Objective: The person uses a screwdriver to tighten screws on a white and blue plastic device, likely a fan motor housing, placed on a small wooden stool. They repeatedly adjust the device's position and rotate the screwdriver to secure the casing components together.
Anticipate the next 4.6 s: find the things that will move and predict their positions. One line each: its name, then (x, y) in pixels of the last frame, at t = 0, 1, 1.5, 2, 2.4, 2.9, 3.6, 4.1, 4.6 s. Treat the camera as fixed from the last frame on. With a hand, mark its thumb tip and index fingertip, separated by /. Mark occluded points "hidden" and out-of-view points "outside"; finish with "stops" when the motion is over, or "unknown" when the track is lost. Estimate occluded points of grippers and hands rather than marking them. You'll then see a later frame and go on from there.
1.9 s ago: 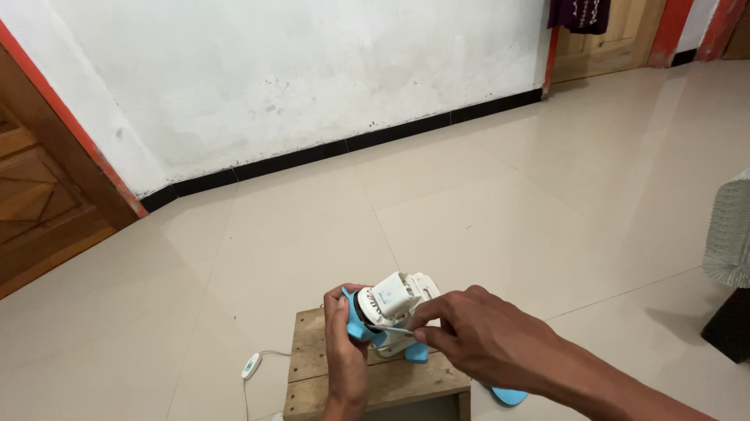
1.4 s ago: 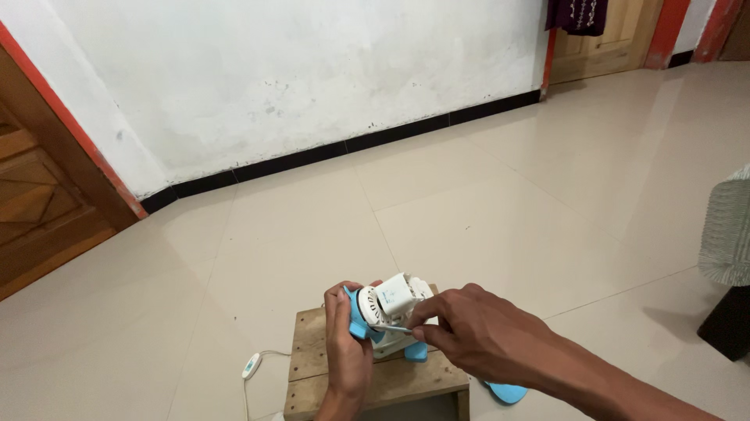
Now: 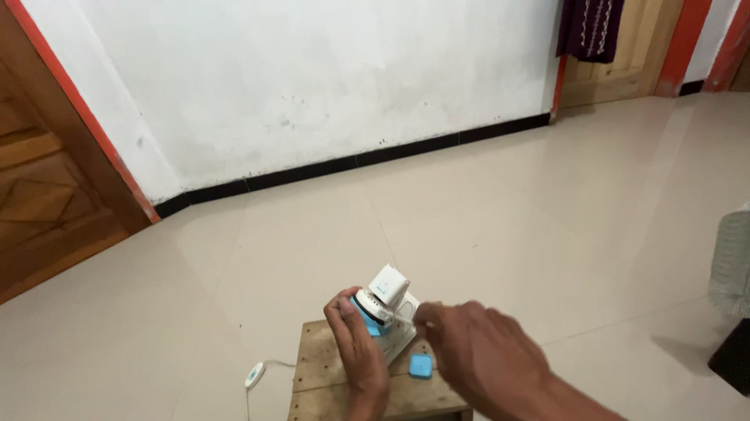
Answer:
white desk fan with blue hub: (383, 313) (384, 337) (384, 340) (384, 332) (387, 337) (388, 339) (376, 322) (378, 330) (373, 330)
screwdriver: (409, 322) (403, 325) (399, 332) (409, 327) (405, 315) (406, 320) (394, 327) (435, 299) (412, 348)
left hand: (340, 301)/(357, 289) (382, 327)/(362, 291) (385, 333)/(364, 294) (389, 326)/(355, 286) (391, 329)/(348, 287) (390, 334)/(356, 292) (386, 323)/(349, 296) (388, 335)/(353, 272) (372, 321)/(352, 304)
right hand: (427, 329)/(425, 331) (411, 327)/(413, 335) (438, 336)/(426, 340) (432, 338)/(431, 347) (416, 318)/(421, 327) (417, 318)/(418, 326) (419, 354)/(407, 323) (415, 318)/(434, 340) (386, 314)/(375, 340)

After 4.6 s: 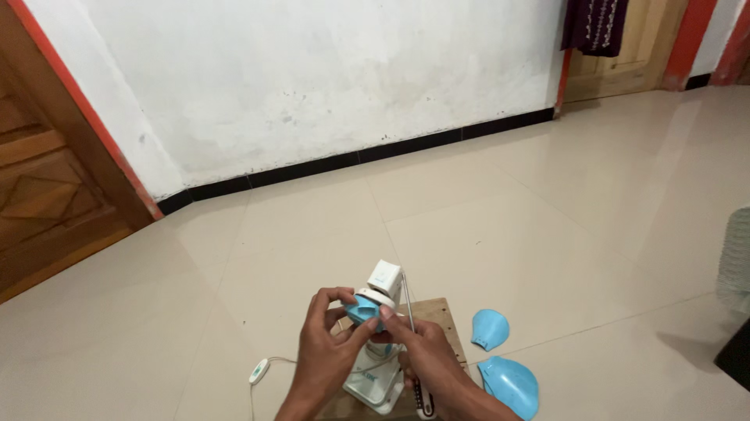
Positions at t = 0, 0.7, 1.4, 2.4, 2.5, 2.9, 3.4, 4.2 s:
screwdriver: (415, 345) (413, 317) (408, 306) (410, 321) (410, 316) (404, 315) (402, 315) (383, 318)
left hand: (375, 318)/(355, 300) (356, 291)/(362, 309) (355, 297)/(364, 306) (344, 274)/(355, 289) (340, 276)/(357, 288) (347, 275)/(361, 303) (352, 282)/(361, 298) (337, 289)/(346, 291)
right hand: (389, 310)/(378, 336) (426, 320)/(423, 323) (429, 299)/(425, 313) (419, 333)/(408, 322) (434, 325)/(412, 317) (420, 317)/(412, 314) (415, 313)/(406, 314) (406, 345)/(395, 314)

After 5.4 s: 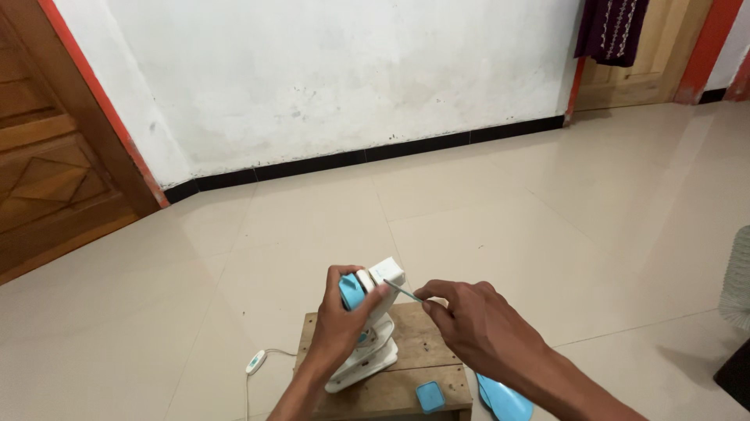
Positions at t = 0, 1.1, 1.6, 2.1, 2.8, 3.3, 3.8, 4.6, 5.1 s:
white desk fan with blue hub: (371, 317) (362, 329) (355, 306) (359, 331) (360, 330) (358, 317) (358, 330) (367, 327) (365, 323)
screwdriver: (412, 296) (378, 313) (359, 320) (375, 306) (371, 323) (372, 313) (384, 308) (392, 305) (382, 321)
left hand: (385, 285)/(362, 273) (370, 315)/(351, 286) (375, 309)/(347, 282) (370, 312)/(347, 275) (365, 322)/(337, 289) (367, 307)/(331, 293) (364, 309)/(344, 287) (369, 325)/(345, 297) (372, 323)/(349, 307)
right hand: (423, 302)/(421, 305) (386, 313)/(384, 314) (382, 363)/(378, 315) (387, 305)/(388, 310) (390, 323)/(387, 328) (395, 343)/(381, 306) (400, 308)/(396, 311) (402, 300)/(401, 306) (407, 356)/(402, 324)

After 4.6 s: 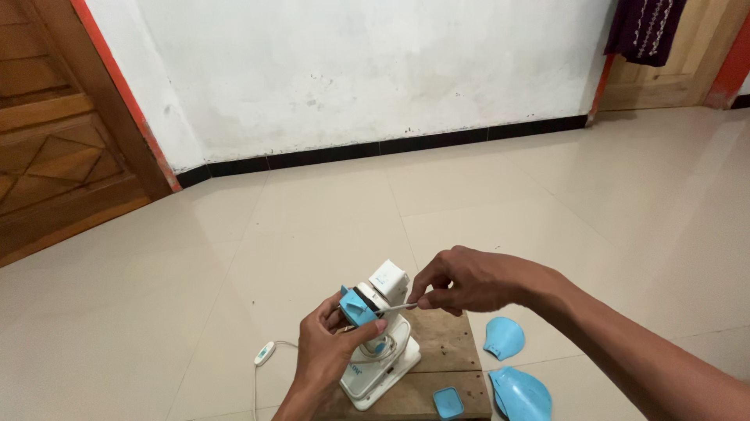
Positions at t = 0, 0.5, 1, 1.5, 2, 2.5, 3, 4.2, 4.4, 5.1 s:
screwdriver: (408, 306) (395, 323) (405, 311) (408, 312) (394, 313) (441, 252) (400, 267) (405, 237) (430, 286) (417, 321)
left hand: (381, 326)/(355, 294) (385, 324)/(360, 305) (387, 324)/(355, 291) (389, 328)/(367, 288) (387, 314)/(352, 286) (387, 306)/(344, 276) (382, 296)/(359, 301) (342, 271)/(346, 279) (343, 269)/(353, 285) (334, 262)/(372, 298)
right hand: (419, 303)/(417, 308) (422, 362)/(417, 327) (418, 312)/(421, 319) (422, 311)/(420, 318) (432, 348)/(419, 315) (400, 273)/(435, 260) (357, 263)/(372, 278) (382, 236)/(399, 249) (413, 293)/(430, 275) (419, 334)/(408, 317)

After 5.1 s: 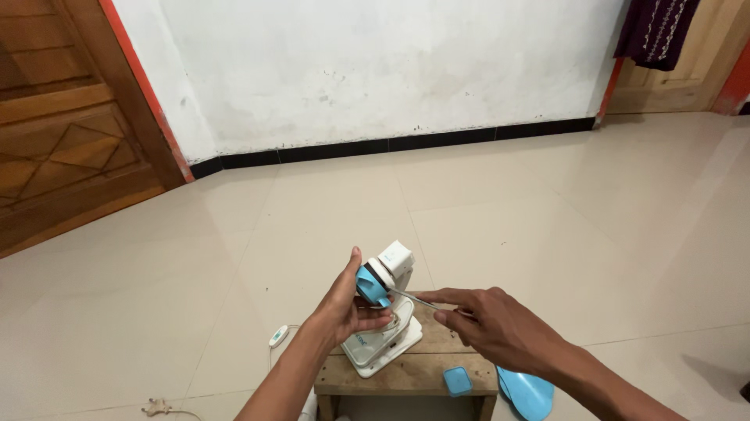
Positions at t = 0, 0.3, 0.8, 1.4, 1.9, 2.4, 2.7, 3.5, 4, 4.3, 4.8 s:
white desk fan with blue hub: (384, 306) (386, 307) (388, 307) (387, 306) (384, 304) (385, 307) (383, 307) (373, 302) (363, 300) stops
screwdriver: (431, 305) (425, 299) (411, 294) (417, 301) (425, 301) (429, 298) (416, 247) (423, 315) (433, 337) stops
left hand: (352, 251)/(387, 286) (366, 255)/(392, 287) (360, 259)/(384, 280) (360, 246)/(385, 280) (375, 265)/(367, 265) (360, 269)/(365, 274) (365, 268)/(357, 278) (334, 261)/(355, 270) (331, 266)/(351, 266) (334, 259)/(354, 267) (349, 248)/(363, 273)
right hand: (434, 316)/(423, 302) (442, 309)/(424, 302) (435, 301)/(419, 292) (436, 316)/(418, 297) (435, 313)/(421, 300) (434, 306)/(451, 330) (381, 295)/(405, 242) (428, 325)/(428, 308) (344, 302)/(350, 250) (352, 299)/(351, 263) (353, 298)/(362, 264)

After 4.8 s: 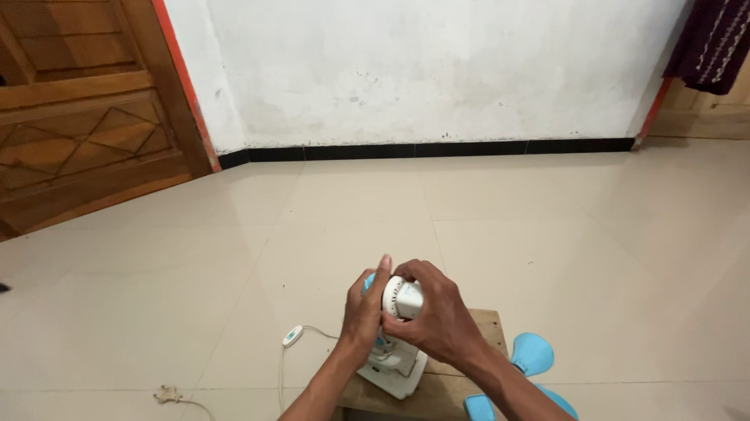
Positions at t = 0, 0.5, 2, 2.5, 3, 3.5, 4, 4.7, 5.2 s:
white desk fan with blue hub: (394, 322) (391, 336) (404, 353) (407, 348) (382, 304) (385, 307) (388, 305) (413, 321) (408, 316)
left hand: (383, 261)/(394, 288) (403, 249)/(413, 278) (409, 360)/(376, 303) (383, 327)/(388, 290) (368, 304)/(364, 256) (374, 276)/(397, 297) (388, 295)/(388, 292) (372, 307)/(379, 289) (423, 355)/(400, 306)
right hand: (386, 316)/(397, 280) (397, 314)/(406, 274) (399, 384)/(395, 322) (407, 379)/(401, 320) (378, 330)/(403, 280) (375, 320)/(408, 286) (376, 329)/(413, 297) (412, 314)/(399, 303) (415, 289)/(404, 301)

